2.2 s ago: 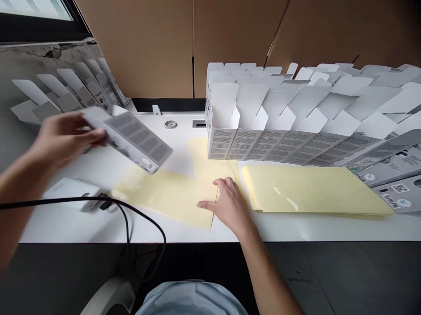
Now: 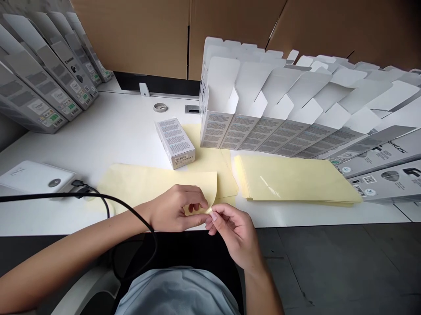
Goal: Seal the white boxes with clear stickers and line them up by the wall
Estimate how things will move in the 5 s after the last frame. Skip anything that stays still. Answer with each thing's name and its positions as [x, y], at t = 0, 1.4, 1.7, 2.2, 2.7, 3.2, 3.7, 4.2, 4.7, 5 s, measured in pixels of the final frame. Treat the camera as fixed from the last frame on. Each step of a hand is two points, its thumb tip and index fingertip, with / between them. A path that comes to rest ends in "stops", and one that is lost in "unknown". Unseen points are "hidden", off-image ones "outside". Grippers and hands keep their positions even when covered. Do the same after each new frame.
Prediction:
small clear sticker: hidden hidden hidden hidden hidden hidden [207, 207] [199, 200] [193, 145] [188, 150]
left hand: [210, 220]/[209, 215] [198, 212]/[198, 218] [201, 211]/[200, 218] [199, 211]/[200, 216] [196, 211]/[197, 217] [198, 207]/[198, 210] [193, 193]/[198, 193] [182, 201]/[196, 205] [187, 163]/[189, 142] [187, 161]/[188, 142]
right hand: [213, 212]/[209, 221] [208, 210]/[208, 222] [207, 210]/[207, 223] [208, 208]/[207, 220] [208, 208]/[206, 219] [210, 211]/[210, 222] [211, 197]/[207, 213] [200, 196]/[202, 206] [196, 144]/[197, 152] [187, 148]/[190, 156]

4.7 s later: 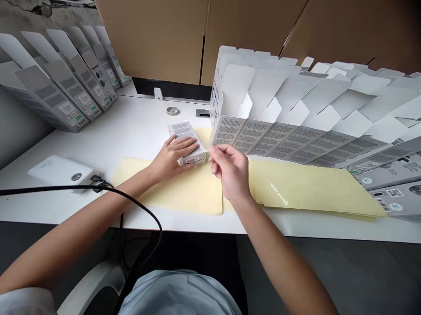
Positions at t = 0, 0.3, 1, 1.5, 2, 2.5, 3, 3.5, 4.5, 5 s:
small clear sticker: [207, 148] [200, 153] [197, 156] [197, 156] [196, 156] [196, 157] hidden hidden hidden hidden
right hand: [210, 147]/[210, 155] [200, 151]/[202, 158] [197, 154]/[199, 161] [196, 155]/[199, 162] [195, 155]/[198, 163] [195, 154]/[201, 163] [189, 157]/[198, 144] [196, 152]/[199, 148] [199, 146]/[201, 153] [189, 152]/[199, 152]

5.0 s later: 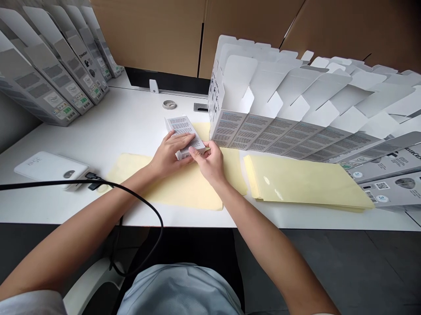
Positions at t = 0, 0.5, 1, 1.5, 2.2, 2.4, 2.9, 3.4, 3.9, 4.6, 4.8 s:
white printed carton box: [184, 136] [184, 137] [185, 136] [183, 129] [204, 74] stops
white printed carton box: [39, 89] [39, 89] [39, 89] [39, 89] [39, 89] [39, 89] [39, 89] [33, 89] [104, 112] [182, 138] [183, 141]
left hand: [196, 156]/[198, 137] [197, 158]/[197, 136] [198, 160]/[196, 135] [185, 133]/[181, 131] [202, 93]/[199, 74] [204, 93]/[202, 79] [158, 92]/[159, 90] [38, 85]/[17, 86] unknown
right hand: [189, 147]/[198, 147] [197, 144]/[198, 147] [201, 142]/[199, 152] [200, 147]/[193, 148] [186, 171]/[183, 156] unknown

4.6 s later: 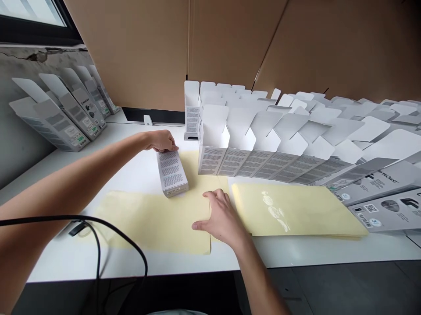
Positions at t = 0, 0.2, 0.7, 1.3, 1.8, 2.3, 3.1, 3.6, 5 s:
yellow sticker backing sheet: [155, 222] [155, 225] [155, 221] [155, 223] [154, 229] [155, 230] [159, 235] stops
left hand: [178, 155]/[173, 148] [180, 153]/[176, 150] [190, 224]/[194, 198] [193, 232]/[192, 202] [192, 230]/[196, 210] [189, 222]/[192, 209] [191, 214]/[196, 219] [193, 217]/[195, 225] [192, 218]/[193, 227]
right hand: [195, 225]/[202, 200] [195, 228]/[203, 203] [203, 210]/[204, 194] [199, 223]/[197, 220] [195, 215]/[196, 218] [195, 216]/[193, 220] [194, 223]/[206, 231] [195, 222]/[209, 231] [194, 224]/[210, 231]

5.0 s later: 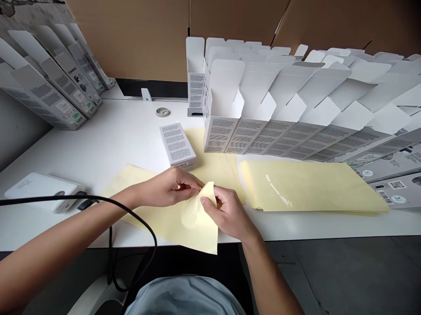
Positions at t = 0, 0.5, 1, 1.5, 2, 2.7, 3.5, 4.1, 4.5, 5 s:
small clear sticker: hidden hidden hidden hidden [198, 177] [203, 180] [188, 158] [185, 160] stops
left hand: [200, 193]/[202, 202] [198, 193]/[201, 201] [201, 196]/[205, 201] [201, 196]/[205, 198] [196, 180]/[197, 187] [182, 186]/[190, 190] [185, 169]/[190, 152] [186, 165]/[189, 153] [185, 164]/[188, 146] [186, 164]/[188, 146]
right hand: [203, 199]/[219, 206] [203, 199]/[217, 206] [203, 199]/[217, 207] [202, 200]/[214, 208] [208, 193]/[213, 201] [204, 176]/[201, 191] [189, 155]/[191, 163] [185, 158]/[187, 165] stops

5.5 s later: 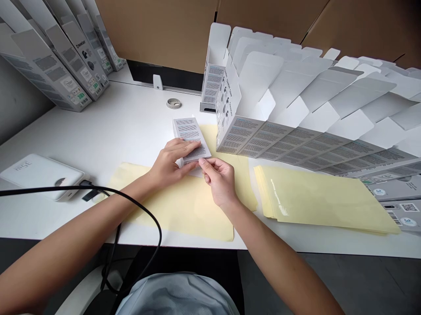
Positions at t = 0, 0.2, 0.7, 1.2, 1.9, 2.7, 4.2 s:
right hand: [199, 158]/[201, 167] [199, 158]/[200, 166] [200, 159]/[207, 155] [195, 158]/[198, 156] [199, 153]/[203, 140] [191, 152]/[196, 142] [200, 158]/[200, 147]

